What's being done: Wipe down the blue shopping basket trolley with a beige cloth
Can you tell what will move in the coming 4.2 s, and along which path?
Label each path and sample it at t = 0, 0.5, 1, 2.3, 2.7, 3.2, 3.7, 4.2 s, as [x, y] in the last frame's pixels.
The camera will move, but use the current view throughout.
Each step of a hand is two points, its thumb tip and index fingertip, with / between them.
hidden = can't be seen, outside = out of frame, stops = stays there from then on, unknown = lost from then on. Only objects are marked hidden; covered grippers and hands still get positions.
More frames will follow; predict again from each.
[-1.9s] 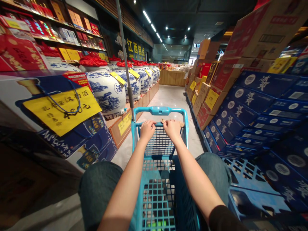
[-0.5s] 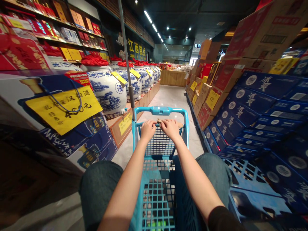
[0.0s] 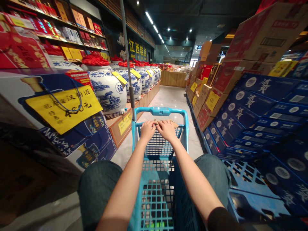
beige cloth: [157, 122] [156, 122] [157, 122] [166, 122] [162, 122] [160, 122] [159, 122] [158, 122]
right hand: [158, 125]/[157, 123] [157, 126]/[155, 124] [157, 124]/[156, 124] [166, 122]/[166, 125] [164, 122]/[163, 126] [164, 122]/[162, 126] [162, 123]/[160, 127] [160, 123]/[159, 126]

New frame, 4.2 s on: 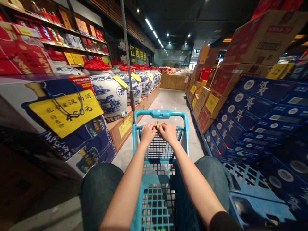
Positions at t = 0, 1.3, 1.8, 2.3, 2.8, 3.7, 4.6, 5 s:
beige cloth: [158, 124] [162, 125] [161, 125] [161, 125] [162, 125] [167, 125] [163, 125] [166, 126]
right hand: [161, 126]/[159, 129] [163, 125]/[162, 128] [163, 125]/[161, 129] [163, 126]/[161, 128] [163, 126]/[162, 127] [169, 125]/[167, 126] [165, 127]/[162, 126] [169, 126]/[171, 124]

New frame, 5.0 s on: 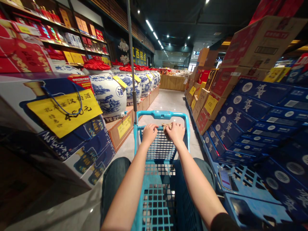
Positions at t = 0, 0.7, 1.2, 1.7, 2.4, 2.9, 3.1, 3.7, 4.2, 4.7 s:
beige cloth: [165, 126] [167, 123] [167, 123] [162, 124] [160, 127] [157, 126] [161, 126] stops
left hand: [154, 129]/[159, 129] [154, 129]/[158, 128] [154, 129]/[158, 128] [158, 128]/[161, 123] [159, 131]/[161, 124] [155, 130]/[160, 125] [159, 132]/[165, 128] [159, 131]/[162, 124] [159, 131]/[163, 127] [160, 132]/[164, 128]
right hand: [168, 127]/[171, 125] [167, 127]/[165, 125] [167, 127]/[164, 126] [164, 127]/[164, 122] [162, 127]/[158, 124] [167, 126]/[162, 125] [170, 125]/[165, 124] stops

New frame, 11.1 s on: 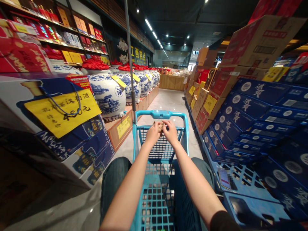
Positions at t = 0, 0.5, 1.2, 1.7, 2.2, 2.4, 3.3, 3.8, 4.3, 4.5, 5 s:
beige cloth: [160, 126] [157, 124] [160, 125] [172, 123] [173, 125] [165, 126] [173, 124] stops
blue trolley's hinged mesh flap: [160, 145] [160, 145] [160, 145] [160, 145] [160, 145] [160, 145] [159, 145] [159, 150] [159, 158] [159, 160] [161, 160]
left hand: [158, 131]/[162, 125] [156, 127]/[157, 121] [155, 129]/[158, 127] [152, 128]/[155, 127] [152, 128]/[155, 127] [152, 128]/[155, 127] [159, 145]/[156, 138] [158, 143]/[157, 143] [159, 139]/[156, 142] [157, 137]/[155, 141] [156, 135]/[155, 139]
right hand: [163, 126]/[160, 123] [160, 128]/[158, 120] [163, 127]/[161, 127] [170, 125]/[169, 125] [171, 126]/[170, 127] [164, 128]/[162, 127] [172, 125]/[170, 126] stops

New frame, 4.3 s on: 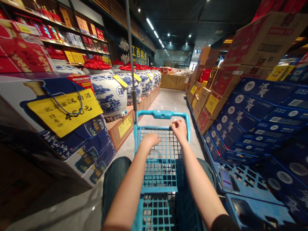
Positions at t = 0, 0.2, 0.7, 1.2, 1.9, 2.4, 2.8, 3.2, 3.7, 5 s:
beige cloth: [176, 124] [176, 124] [176, 124] [161, 125] [167, 128] [173, 131] [174, 132] [172, 132] [174, 131] [165, 131]
left hand: [160, 139]/[157, 142] [159, 137]/[156, 141] [157, 135]/[156, 139] [158, 137]/[156, 141] [156, 140]/[156, 142] [154, 140]/[157, 139] [154, 140]/[157, 139] [154, 140]/[157, 139] [154, 140]/[156, 140] [157, 139]/[156, 141]
right hand: [174, 125]/[171, 125] [173, 125]/[171, 125] [174, 125]/[171, 124] [160, 131]/[157, 129] [165, 131]/[163, 133] [172, 138]/[168, 136] [173, 138]/[168, 138] [172, 139]/[166, 137] [173, 138]/[167, 135] [166, 137]/[160, 134]

